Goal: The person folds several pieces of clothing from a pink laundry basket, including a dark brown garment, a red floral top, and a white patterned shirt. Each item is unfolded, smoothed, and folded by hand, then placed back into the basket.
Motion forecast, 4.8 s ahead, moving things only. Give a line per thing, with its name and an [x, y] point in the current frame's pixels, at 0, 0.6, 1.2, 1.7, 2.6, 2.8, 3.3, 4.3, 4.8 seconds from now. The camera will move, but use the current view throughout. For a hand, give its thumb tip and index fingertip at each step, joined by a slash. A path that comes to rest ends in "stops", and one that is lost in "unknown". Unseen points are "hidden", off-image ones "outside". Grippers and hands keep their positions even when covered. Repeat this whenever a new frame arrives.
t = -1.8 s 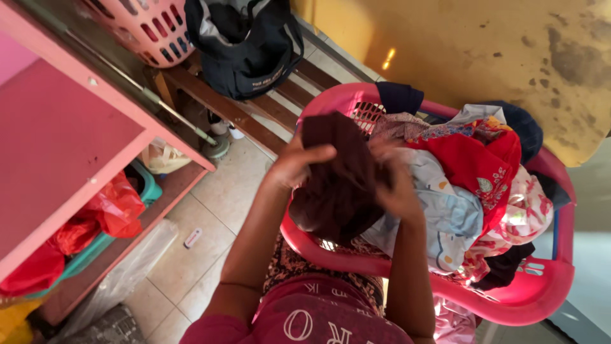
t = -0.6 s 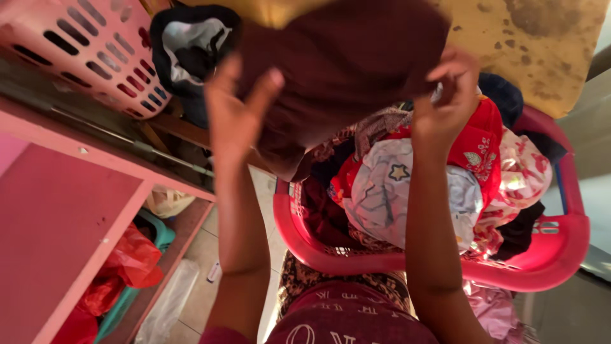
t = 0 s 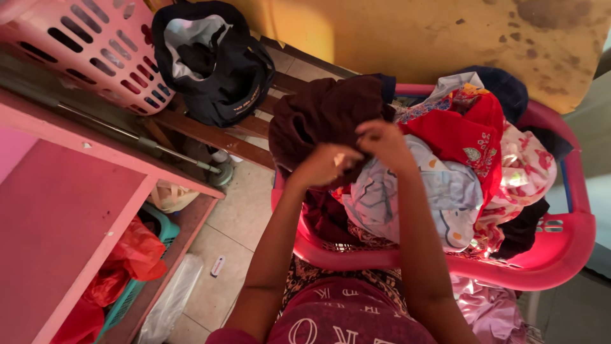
dark brown garment: [327, 122] [361, 148] [365, 160] [317, 130] [332, 138] [355, 136] [346, 126] [333, 162] [401, 178]
left hand: [346, 168]/[355, 156] [361, 147]/[360, 125] [348, 147]/[335, 112] [270, 118]/[288, 103] [321, 109]/[331, 105] [340, 139]/[305, 98] [295, 116]/[317, 113] [286, 143]/[316, 134] [313, 130]/[301, 106]
right hand: [359, 145]/[360, 133] [392, 157]/[408, 128] [424, 135]/[400, 121] [378, 133]/[389, 117] [353, 148]/[355, 124] [383, 121]/[382, 105] [379, 126]/[410, 102] [407, 142]/[426, 137] [544, 220]/[540, 205]

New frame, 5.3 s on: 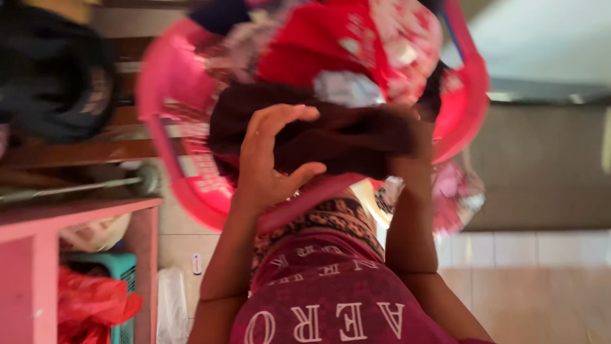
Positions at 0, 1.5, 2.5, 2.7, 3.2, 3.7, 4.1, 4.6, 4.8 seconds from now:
dark brown garment: [320, 136] [373, 209] [373, 209] [373, 209] [373, 209] hidden hidden hidden hidden
red floral top: [325, 43] [289, 126] [283, 44] [244, 102] [203, 107] [210, 80] [217, 91] [266, 96] [238, 124]
pale blue star-patterned shirt: [348, 90] [142, 98] [74, 232] stops
left hand: [328, 168]/[307, 110] [84, 115]/[30, 90] [201, 37]/[177, 5] [164, 76]/[180, 56] [125, 107]/[113, 71] [220, 127]/[207, 107] [187, 177]/[112, 128] [221, 93]/[208, 64] [193, 65]/[175, 27]
right hand: [392, 138]/[397, 114] [264, 1]/outside unknown

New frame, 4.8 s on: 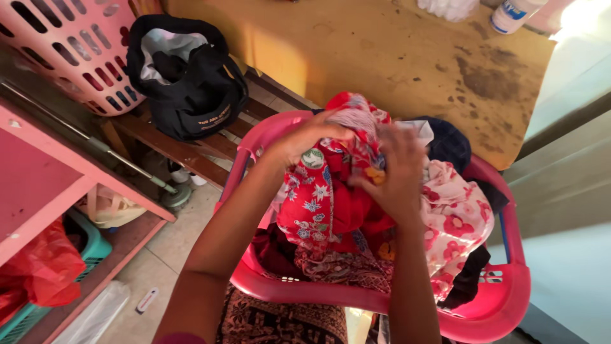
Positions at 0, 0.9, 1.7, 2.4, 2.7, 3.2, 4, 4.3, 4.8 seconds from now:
red floral top: [342, 186] [341, 184] [366, 164] [375, 135] [370, 150] [357, 161] [356, 170] [332, 158] [319, 151]
left hand: [350, 134]/[349, 106] [292, 130]/[305, 125] [302, 121]/[310, 108] [292, 122]/[280, 92] [339, 150]/[336, 130] [362, 164]/[347, 145] [310, 188]/[310, 176] [303, 146]/[299, 105] [211, 65]/[185, 42]
right hand: [365, 180]/[391, 148] [347, 153]/[351, 146] [424, 113]/[446, 105] [449, 102]/[459, 100] [413, 107]/[424, 103] [385, 131]/[402, 113] [411, 127]/[416, 118] [355, 161]/[364, 122] [388, 153]/[405, 147]

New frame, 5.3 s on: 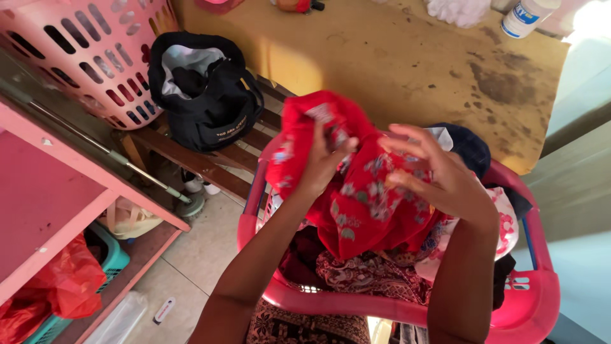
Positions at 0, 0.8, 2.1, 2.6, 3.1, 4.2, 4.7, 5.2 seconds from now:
red floral top: [353, 182] [341, 182] [350, 188] [353, 190] [382, 182] [393, 107] [353, 186] [365, 168]
left hand: [357, 141]/[337, 114] [324, 171]/[321, 125] [300, 143]/[278, 99] [305, 140]/[290, 108] [337, 181]/[318, 114] [280, 69]/[273, 64] [307, 193]/[305, 169] [280, 157]/[283, 145]
right hand: [390, 171]/[401, 129] [432, 150]/[455, 133] [383, 184]/[367, 164] [504, 147]/[507, 146] [481, 142]/[478, 119] [514, 99]/[570, 91] [386, 226]/[416, 206] [421, 175]/[437, 167]

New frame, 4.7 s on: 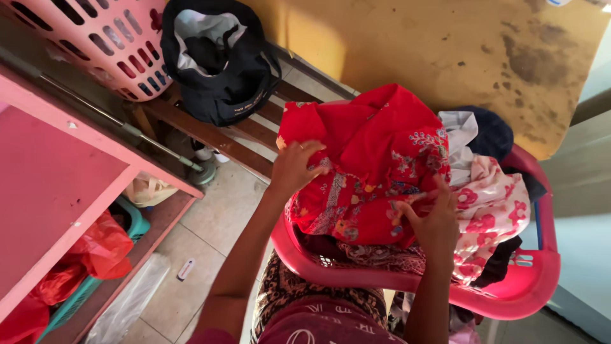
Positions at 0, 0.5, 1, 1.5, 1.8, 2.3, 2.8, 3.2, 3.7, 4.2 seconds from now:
red floral top: [368, 167] [382, 150] [387, 136] [391, 133] [387, 148] [387, 146] [390, 140] [383, 145] [387, 148] [377, 147]
left hand: [319, 174]/[317, 149] [292, 139]/[295, 127] [363, 160]/[367, 149] [361, 172]/[355, 146] [327, 154]/[341, 143] [348, 168]/[337, 136] [347, 185]/[340, 140] [326, 141]/[319, 123] [349, 160]/[337, 121] [289, 136]/[294, 134]
right hand: [400, 208]/[432, 187] [440, 158]/[459, 150] [367, 165]/[373, 146] [413, 154]/[417, 151] [384, 158]/[385, 159] [356, 180]/[362, 175] [372, 172]/[377, 164] [415, 159]/[411, 155] [451, 154]/[442, 154] [378, 170]/[391, 148]

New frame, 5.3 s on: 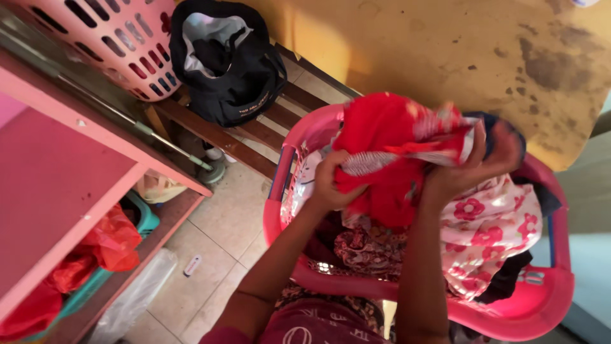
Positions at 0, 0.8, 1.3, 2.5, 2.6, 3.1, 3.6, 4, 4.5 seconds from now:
red floral top: [396, 158] [377, 182] [362, 177] [347, 158] [353, 150] [391, 161] [376, 162] [377, 185] [407, 206]
left hand: [368, 181]/[351, 154] [350, 162]/[347, 140] [314, 161]/[323, 157] [291, 128]/[299, 112] [304, 121]/[310, 100] [360, 165]/[358, 134] [330, 129]/[331, 113] [338, 176]/[341, 132] [375, 198]/[361, 130]
right hand: [439, 144]/[500, 140] [416, 196]/[406, 174] [413, 157]/[416, 149] [426, 143]/[454, 137] [382, 162]/[404, 148] [446, 156]/[438, 167] [370, 171]/[379, 154] [419, 171]/[422, 167] [492, 183]/[510, 167]

